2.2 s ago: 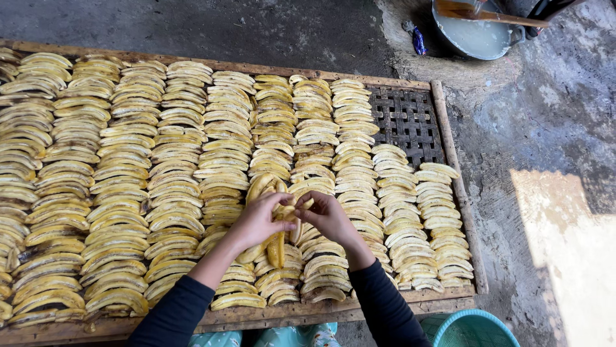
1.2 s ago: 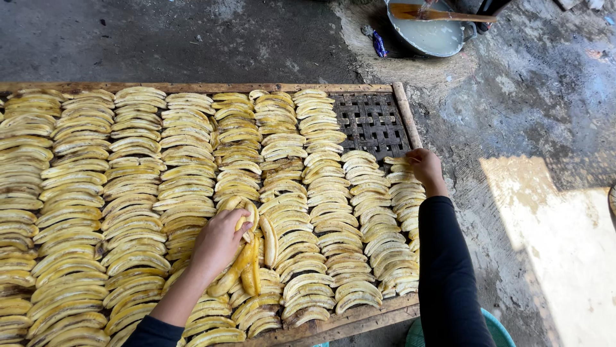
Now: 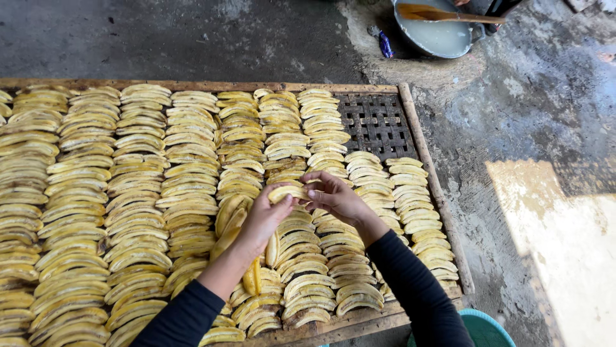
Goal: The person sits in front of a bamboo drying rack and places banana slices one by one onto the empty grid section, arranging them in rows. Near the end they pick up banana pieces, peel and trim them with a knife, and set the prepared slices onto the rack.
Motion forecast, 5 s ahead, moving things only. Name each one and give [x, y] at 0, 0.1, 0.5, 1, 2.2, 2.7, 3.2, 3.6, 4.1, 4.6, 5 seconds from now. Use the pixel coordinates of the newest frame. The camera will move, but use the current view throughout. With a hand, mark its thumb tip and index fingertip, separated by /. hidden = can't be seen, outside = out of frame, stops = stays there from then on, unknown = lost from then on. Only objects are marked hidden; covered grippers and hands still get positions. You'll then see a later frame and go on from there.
yellow banana slice: [288, 193] [301, 191] [399, 149] hidden [400, 152] stops
yellow banana slice: hidden hidden hidden [232, 237] [200, 212] [187, 212] [189, 207] [262, 176] [358, 134] [360, 131] [359, 136]
yellow banana slice: hidden hidden hidden hidden [206, 271] [325, 164] [355, 144] [360, 145] stops
left hand: [290, 198]/[293, 188] [298, 204]/[297, 188] [242, 220]/[237, 200] [227, 248]/[224, 224] [187, 209]/[184, 201] [170, 208]/[167, 197] [176, 199]/[172, 186] [245, 174]/[247, 163] [228, 210]/[228, 196] [211, 255]/[204, 233] [217, 278]/[211, 265]
right hand: [315, 192]/[309, 179] [322, 182]/[316, 177] [408, 141]/[408, 139] [404, 126]/[391, 128] [212, 296]/[208, 281] [324, 160]/[320, 160] [339, 137]/[337, 133] [270, 179]/[262, 168] [356, 129]/[353, 125] [355, 119]/[356, 118] [293, 174]/[296, 165]

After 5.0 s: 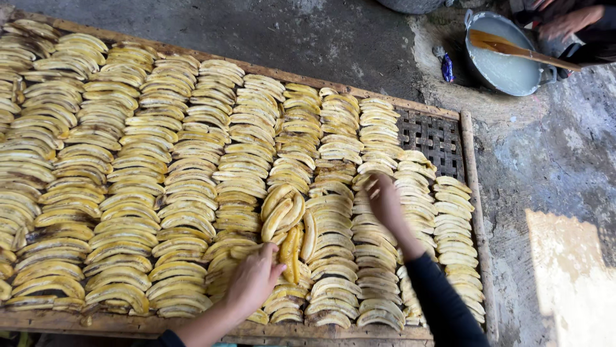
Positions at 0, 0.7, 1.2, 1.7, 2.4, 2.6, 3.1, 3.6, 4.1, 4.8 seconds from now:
golden banana slice: [291, 255] [308, 239] [378, 227] [420, 145] stops
golden banana slice: hidden [297, 245] [300, 213] [280, 202] [307, 194] [330, 171] [413, 135] [414, 141] stops
pale banana slice: [309, 235] [309, 235] [309, 235] [309, 235] [309, 235] [309, 235] [309, 235] [309, 235] [308, 230] [316, 186]
yellow banana slice: hidden hidden hidden hidden hidden hidden hidden hidden [219, 250] [289, 205]
left hand: [279, 269]/[272, 255] [305, 252]/[302, 240] [326, 223]/[326, 217] [309, 194]/[309, 187] [309, 163]/[323, 164] [342, 162]/[344, 151] [287, 226]/[275, 197] [289, 234]/[275, 200] [256, 255]/[257, 244] [295, 200]/[297, 192]
right hand: [364, 186]/[367, 178] [308, 263]/[312, 244] [378, 230]/[380, 223] [432, 139]/[430, 136] [357, 174]/[352, 162] [357, 169]/[351, 159] [432, 121]/[431, 118] [319, 208]/[331, 199] [307, 234]/[312, 226] [322, 193]/[322, 184]

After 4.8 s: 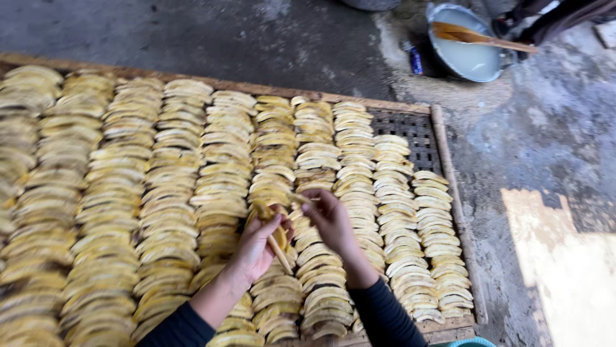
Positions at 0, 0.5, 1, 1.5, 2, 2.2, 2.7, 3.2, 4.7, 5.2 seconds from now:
pale banana slice: [298, 199] [381, 119] [389, 118] [389, 118] [389, 118] [389, 118] [389, 118] [389, 118] hidden hidden
yellow banana slice: [272, 224] [290, 174] [322, 144] [391, 109] [388, 111] [388, 111] [388, 111] [388, 111] hidden hidden
pale banana slice: [279, 254] [288, 206] [315, 188] [303, 189] [304, 163] [314, 156] [320, 147] [312, 147] hidden hidden
yellow banana slice: hidden hidden hidden hidden hidden hidden hidden hidden [427, 180] [444, 230]
left hand: [278, 217]/[279, 209] [293, 180]/[293, 162] [317, 163]/[316, 144] [299, 166]/[296, 149] [295, 137]/[292, 124] [305, 127]/[302, 113] [294, 118]/[284, 109] [284, 214]/[272, 196] [253, 238]/[244, 218] unknown
right hand: [304, 207]/[303, 198] [376, 113]/[374, 109] [317, 156]/[310, 152] [392, 102]/[390, 99] [353, 108]/[351, 97] [314, 151]/[305, 146] [334, 141]/[332, 135] [306, 158]/[313, 150] [418, 189]/[426, 183] unknown

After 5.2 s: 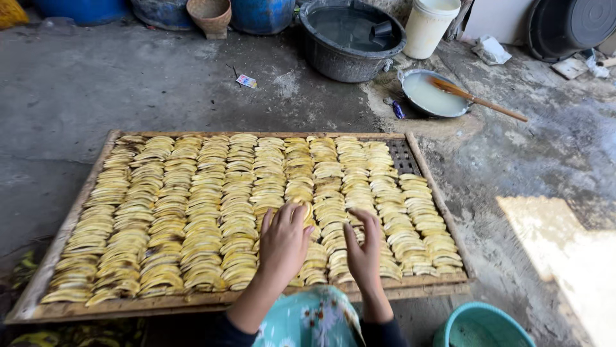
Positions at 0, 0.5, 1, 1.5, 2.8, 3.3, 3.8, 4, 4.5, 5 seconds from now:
yellow banana slice: hidden hidden hidden [292, 230] [291, 203] [288, 223] [282, 217] [293, 214] [306, 221] [310, 226]
yellow banana slice: hidden hidden hidden hidden [287, 202] [283, 221] [277, 215] [289, 213] [291, 218] [266, 214]
left hand: [312, 228]/[305, 208] [289, 259]/[283, 248] [300, 263]/[296, 248] [290, 228]/[289, 224] [300, 197]/[295, 196] [301, 213]/[299, 210] [292, 211]/[292, 204] [301, 216]/[302, 208] [304, 220]/[297, 204] [281, 201]/[277, 198]
right hand: [346, 227]/[352, 214] [296, 258]/[301, 246] [310, 270]/[310, 254] [318, 230]/[324, 220] [309, 214]/[313, 207] [307, 215]/[310, 209] [298, 216]/[295, 209] [299, 217]/[292, 210] [300, 222]/[299, 219] [309, 220]/[309, 215]

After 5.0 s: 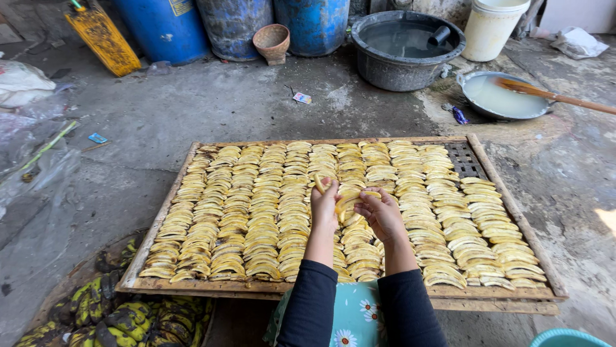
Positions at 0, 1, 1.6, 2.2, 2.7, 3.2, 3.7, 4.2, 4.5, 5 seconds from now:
yellow banana slice: [363, 196] [454, 122] [468, 145] [470, 151] [468, 150] [467, 151] [467, 151] [467, 151] [467, 151] hidden
yellow banana slice: [321, 184] [364, 176] [405, 179] [407, 181] [406, 182] [422, 180] [477, 169] [470, 171] stops
bunch of peeled banana pieces: [348, 210] [348, 210] [348, 210] [348, 210] [348, 210] [348, 210] [348, 210] [357, 210] [343, 191] [344, 176]
left hand: [335, 171]/[331, 171] [364, 112]/[366, 112] [408, 114]/[411, 114] [410, 121]/[413, 121] [410, 123]/[413, 123] [426, 130]/[422, 130] [361, 151]/[354, 145] [357, 168]/[355, 164] [352, 154]/[347, 151] [357, 144]/[356, 151]
right hand: [362, 189]/[362, 185] [459, 96]/[458, 94] [466, 120]/[463, 121] [470, 139]/[473, 136] [471, 134]/[469, 125] [433, 129]/[429, 127] [471, 125]/[471, 124] [377, 168]/[368, 164] [369, 165]/[364, 162] [353, 145]/[353, 147]

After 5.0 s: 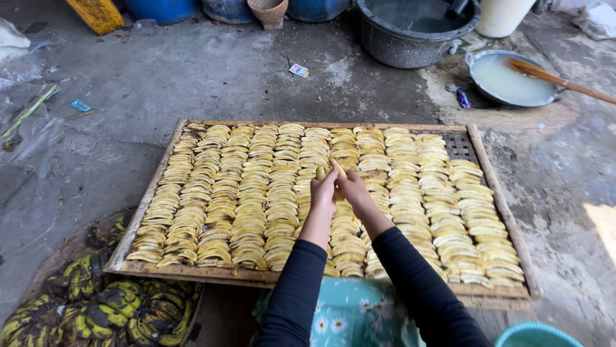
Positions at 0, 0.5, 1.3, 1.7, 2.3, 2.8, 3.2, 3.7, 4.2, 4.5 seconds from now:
bunch of peeled banana pieces: [330, 176] [314, 243] [338, 251] [333, 246] [326, 248] [328, 246] [328, 248] [326, 252] stops
left hand: [336, 161]/[335, 168] [322, 229]/[324, 221] [341, 234]/[341, 227] [336, 231]/[336, 224] [331, 232]/[332, 225] [333, 232]/[333, 224] [333, 233]/[334, 223] [333, 237]/[332, 230] stops
right hand: [330, 169]/[330, 168] [307, 247]/[315, 235] [338, 246]/[345, 228] [332, 244]/[339, 228] [327, 240]/[330, 229] [329, 238]/[327, 232] [329, 239]/[328, 234] [326, 243]/[324, 238] [327, 240]/[325, 233] [326, 244]/[324, 238]

